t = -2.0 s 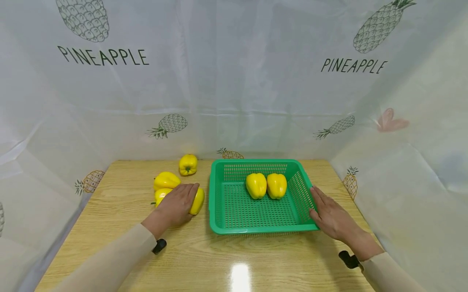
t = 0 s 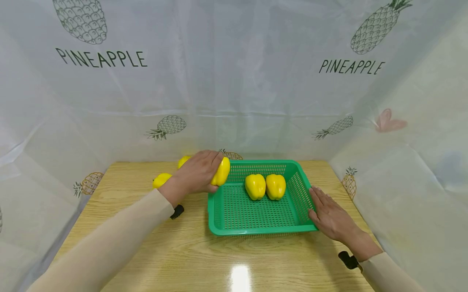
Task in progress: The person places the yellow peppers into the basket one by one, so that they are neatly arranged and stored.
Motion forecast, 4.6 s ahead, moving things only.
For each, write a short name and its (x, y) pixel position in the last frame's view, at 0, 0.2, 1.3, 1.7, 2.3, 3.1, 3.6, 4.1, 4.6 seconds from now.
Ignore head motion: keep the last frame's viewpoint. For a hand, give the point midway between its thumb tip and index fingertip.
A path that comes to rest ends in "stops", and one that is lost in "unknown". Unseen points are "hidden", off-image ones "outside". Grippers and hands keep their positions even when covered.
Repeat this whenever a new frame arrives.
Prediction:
yellow bell pepper: (220, 171) (231, 173) (243, 181) (241, 182) (242, 185) (242, 188) (243, 187) (237, 187) (237, 187)
left hand: (221, 172) (231, 174) (242, 183) (241, 184) (241, 188) (241, 191) (242, 189) (245, 181) (243, 172)

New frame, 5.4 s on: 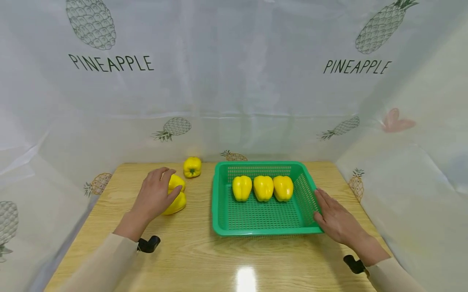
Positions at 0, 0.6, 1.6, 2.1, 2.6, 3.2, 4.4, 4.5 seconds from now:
yellow bell pepper: (175, 204) (176, 200) (180, 211) (178, 211) (179, 212) (183, 198) (254, 170) (264, 173)
left hand: (176, 182) (177, 198) (187, 214) (179, 214) (179, 214) (182, 201) (256, 172) (266, 176)

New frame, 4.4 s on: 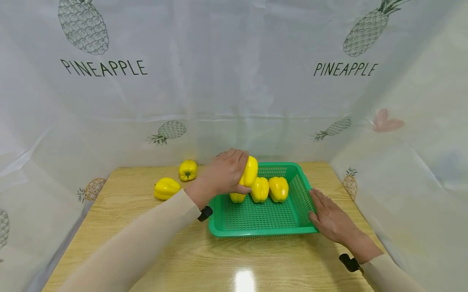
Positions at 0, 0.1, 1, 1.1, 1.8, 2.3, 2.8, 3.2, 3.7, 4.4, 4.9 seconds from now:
yellow bell pepper: (248, 171) (258, 174) (286, 196) (288, 199) (294, 209) (293, 213) (293, 215) (294, 217) (293, 217) (289, 215) (289, 215)
left hand: (250, 173) (260, 176) (289, 199) (291, 201) (299, 212) (297, 216) (297, 216) (300, 216) (299, 216) (291, 197) (245, 170)

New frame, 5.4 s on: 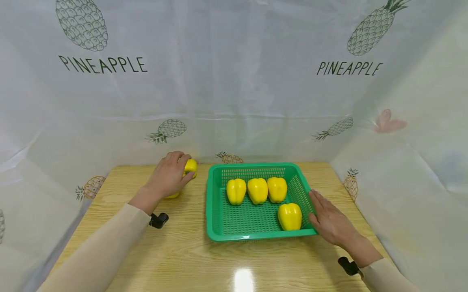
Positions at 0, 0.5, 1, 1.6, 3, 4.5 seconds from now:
yellow bell pepper: (172, 195) (172, 188) (171, 186) (175, 190) (171, 194) (230, 177)
left hand: (190, 166) (174, 181) (171, 183) (177, 192) (169, 197) (230, 179)

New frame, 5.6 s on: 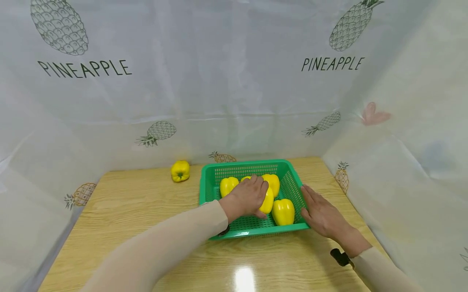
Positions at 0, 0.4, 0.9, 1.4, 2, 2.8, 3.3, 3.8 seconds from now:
yellow bell pepper: (265, 200) (265, 204) (268, 210) (265, 216) (264, 216) (264, 217) (264, 216) (261, 213)
left hand: (266, 206) (266, 210) (269, 215) (269, 217) (270, 217) (270, 216) (271, 214) (261, 186)

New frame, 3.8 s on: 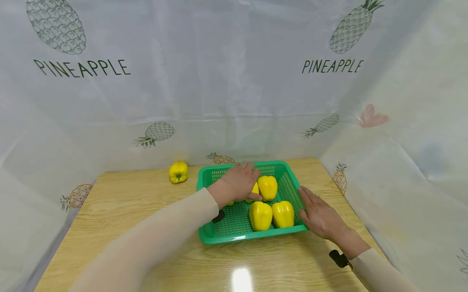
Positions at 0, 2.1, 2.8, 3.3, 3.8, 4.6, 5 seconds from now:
yellow bell pepper: (178, 172) (181, 171) (177, 183) (181, 194) (187, 200) (189, 204) (181, 203)
left hand: (260, 188) (181, 176) (176, 187) (177, 199) (183, 206) (190, 205) (182, 207)

